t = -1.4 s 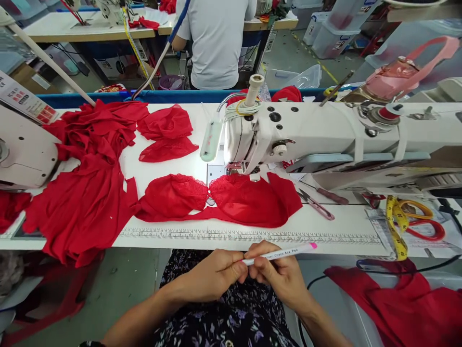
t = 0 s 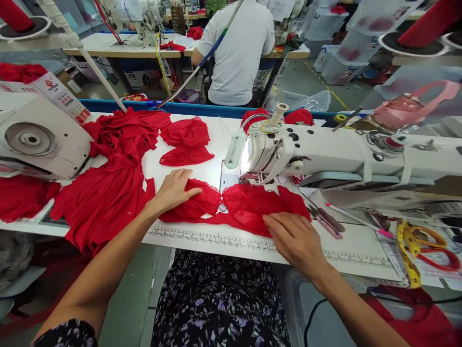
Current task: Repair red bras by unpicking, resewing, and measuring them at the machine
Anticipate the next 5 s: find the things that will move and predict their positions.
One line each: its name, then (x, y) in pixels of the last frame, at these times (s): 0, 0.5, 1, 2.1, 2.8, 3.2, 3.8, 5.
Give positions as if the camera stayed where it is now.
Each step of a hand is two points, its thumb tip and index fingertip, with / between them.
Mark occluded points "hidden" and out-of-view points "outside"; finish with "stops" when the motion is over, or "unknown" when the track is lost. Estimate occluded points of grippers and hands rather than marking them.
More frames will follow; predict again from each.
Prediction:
red lace bra: (230, 204) (225, 202) (222, 225) (244, 218) (234, 224) (233, 222) (238, 221) (242, 218)
left hand: (196, 188)/(190, 172) (193, 183)/(190, 184) (208, 275)/(212, 260) (219, 226)/(231, 222) (226, 218)/(228, 223) (226, 217)/(224, 223) (227, 224)/(230, 226) (231, 229)/(230, 228)
right hand: (271, 223)/(261, 216) (264, 229)/(254, 218) (231, 213)/(223, 216) (252, 218)/(240, 206) (239, 209)/(231, 206) (236, 223)/(239, 225) (240, 223)/(239, 228) (241, 227)/(239, 227)

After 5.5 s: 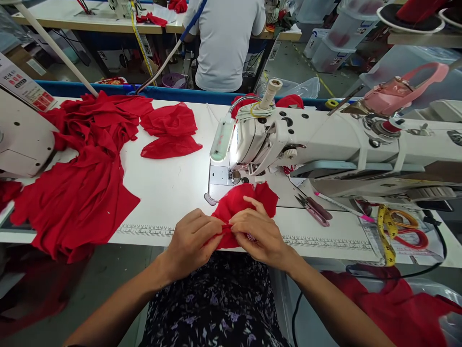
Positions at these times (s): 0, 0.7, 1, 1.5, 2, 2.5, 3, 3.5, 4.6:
left hand: (219, 230)/(225, 234) (219, 230)/(227, 231) (213, 234)/(222, 238) (215, 235)/(225, 239) (221, 228)/(225, 232) (223, 229)/(221, 230) (223, 229)/(220, 231) (219, 235)/(225, 242) (223, 235)/(223, 246)
right hand: (237, 231)/(231, 235) (238, 232)/(234, 237) (240, 232)/(235, 238) (240, 235)/(234, 242) (233, 226)/(228, 224) (231, 222)/(226, 222) (230, 229)/(226, 230) (235, 235)/(234, 240) (238, 236)/(237, 243)

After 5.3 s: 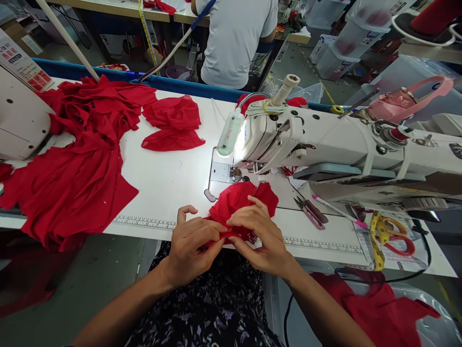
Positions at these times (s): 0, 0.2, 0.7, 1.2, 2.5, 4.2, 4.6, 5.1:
red lace bra: (234, 209) (232, 210) (230, 212) (230, 214) (223, 215) (124, 179) (193, 201) (194, 204)
left hand: (220, 231)/(218, 244) (220, 232)/(219, 245) (224, 235)/(219, 230) (219, 225)/(214, 235) (209, 220)/(211, 225) (166, 162)/(160, 163) (229, 184)/(228, 186) (218, 184)/(217, 189)
right hand: (231, 234)/(229, 225) (231, 233)/(229, 231) (236, 221)/(235, 223) (234, 224)/(236, 229) (216, 223)/(215, 220) (162, 159)/(166, 164) (232, 188)/(232, 192) (223, 188)/(223, 183)

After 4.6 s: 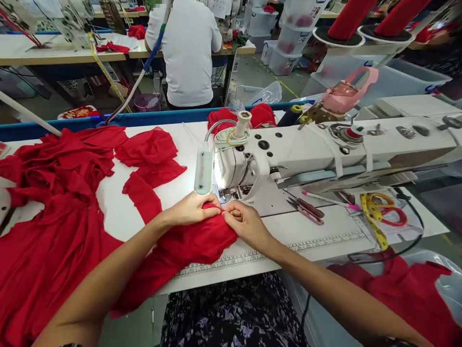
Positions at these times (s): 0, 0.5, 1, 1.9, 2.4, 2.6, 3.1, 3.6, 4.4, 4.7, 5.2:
red lace bra: (188, 241) (188, 245) (187, 246) (187, 246) (187, 245) (187, 245) (189, 247) (188, 249) (187, 248) (192, 247) (205, 244)
left hand: (219, 211)/(220, 212) (209, 215)/(209, 219) (205, 213)/(204, 217) (201, 214)/(206, 215) (201, 215)/(206, 215) (201, 216)/(205, 215) (201, 217)/(207, 217) (203, 218)/(206, 219) (202, 212)/(204, 217) (206, 208)/(207, 213) (219, 204)/(216, 206)
right hand: (224, 215)/(225, 218) (215, 217)/(214, 212) (215, 215)/(209, 218) (217, 220)/(206, 222) (219, 218)/(209, 221) (217, 219)/(208, 218) (210, 217)/(207, 213) (211, 214)/(211, 220) (212, 214)/(211, 218) (216, 212)/(216, 216) (231, 207)/(229, 209)

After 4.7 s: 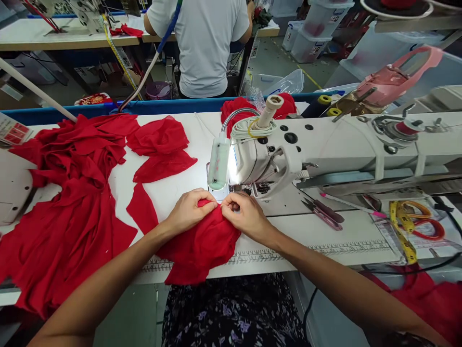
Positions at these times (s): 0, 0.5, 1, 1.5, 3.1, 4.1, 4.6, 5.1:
red lace bra: (200, 241) (213, 239) (215, 237) (198, 212) (196, 200) stops
left hand: (216, 203)/(216, 208) (229, 200)/(226, 201) (228, 200)/(225, 200) (223, 216)/(232, 208) (221, 201)/(226, 196) (218, 199)/(227, 196) (233, 212)/(235, 200) (226, 201)/(232, 198)
right hand: (226, 208)/(225, 212) (241, 203)/(240, 206) (252, 210)/(234, 207) (256, 211)/(233, 205) (254, 209)/(233, 196) (254, 209)/(233, 195) (258, 203)/(248, 207) (249, 205)/(231, 196)

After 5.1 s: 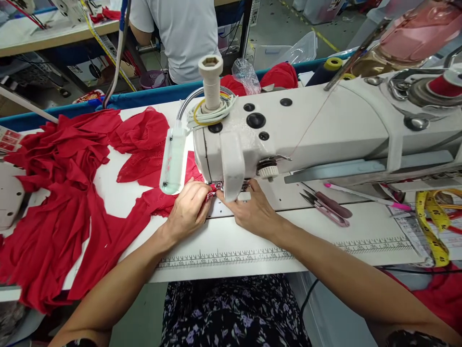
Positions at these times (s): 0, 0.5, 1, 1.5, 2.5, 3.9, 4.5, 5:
red lace bra: (172, 197) (173, 196) (176, 196) (177, 195) (166, 196) (175, 198) (172, 194) (167, 212)
left hand: (208, 198)/(214, 194) (213, 200)/(217, 191) (214, 209)/(219, 193) (215, 207)/(218, 192) (208, 192)/(210, 192) (212, 201)/(221, 194) (211, 199)/(216, 192) (179, 227)/(181, 229)
right hand: (237, 200)/(216, 191) (236, 203)/(216, 196) (239, 200)/(216, 194) (245, 200)/(235, 206) (240, 203)/(223, 200) (248, 202)/(236, 212) (248, 198)/(232, 203) (230, 214)/(210, 207)

